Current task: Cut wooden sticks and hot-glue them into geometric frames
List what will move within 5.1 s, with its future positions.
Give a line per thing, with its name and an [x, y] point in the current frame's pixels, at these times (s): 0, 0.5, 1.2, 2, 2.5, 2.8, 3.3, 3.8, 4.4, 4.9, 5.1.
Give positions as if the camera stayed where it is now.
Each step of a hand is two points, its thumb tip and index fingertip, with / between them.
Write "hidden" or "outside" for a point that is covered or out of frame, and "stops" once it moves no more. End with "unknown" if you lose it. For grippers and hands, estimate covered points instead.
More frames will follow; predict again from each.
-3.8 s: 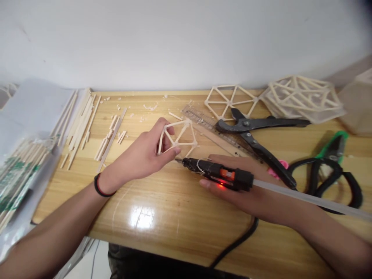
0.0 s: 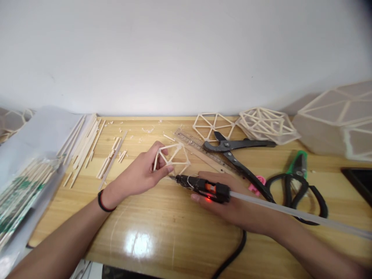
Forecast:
left hand: [174, 167]/[167, 161] [174, 167]/[165, 162] [175, 167]/[164, 163] [174, 167]/[163, 163] [174, 166]/[163, 163] [174, 167]/[163, 162] [174, 167]/[164, 162] [174, 169]/[164, 165] stops
right hand: [192, 194]/[205, 199] [193, 193]/[205, 199] [192, 194]/[205, 199] [191, 194]/[204, 199] [192, 194]/[205, 199] [192, 194]/[205, 199] [191, 194]/[204, 199] [192, 194]/[201, 198] [195, 194]/[203, 198] [196, 195]/[205, 197] [198, 194]/[199, 188]

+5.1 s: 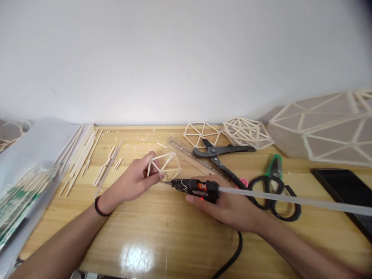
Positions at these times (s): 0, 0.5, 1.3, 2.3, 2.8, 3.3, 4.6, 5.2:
small hexagonal wooden stick frame: [164, 167] [161, 166] [159, 165] [160, 165] [153, 161] [156, 168] [170, 178] [154, 171]
black hot glue gun: [197, 188] [197, 185] [206, 170] [197, 182] [205, 179] [214, 175] [213, 171] [212, 172]
left hand: [164, 174]/[156, 173] [162, 169]/[155, 170] [161, 168]/[156, 166] [162, 170]/[156, 167] [154, 162]/[149, 162] [157, 163]/[150, 170] [171, 177]/[164, 182] [160, 170]/[154, 170]
right hand: [187, 196]/[189, 192] [186, 196]/[199, 203] [193, 177]/[200, 193] [186, 191]/[195, 196] unknown

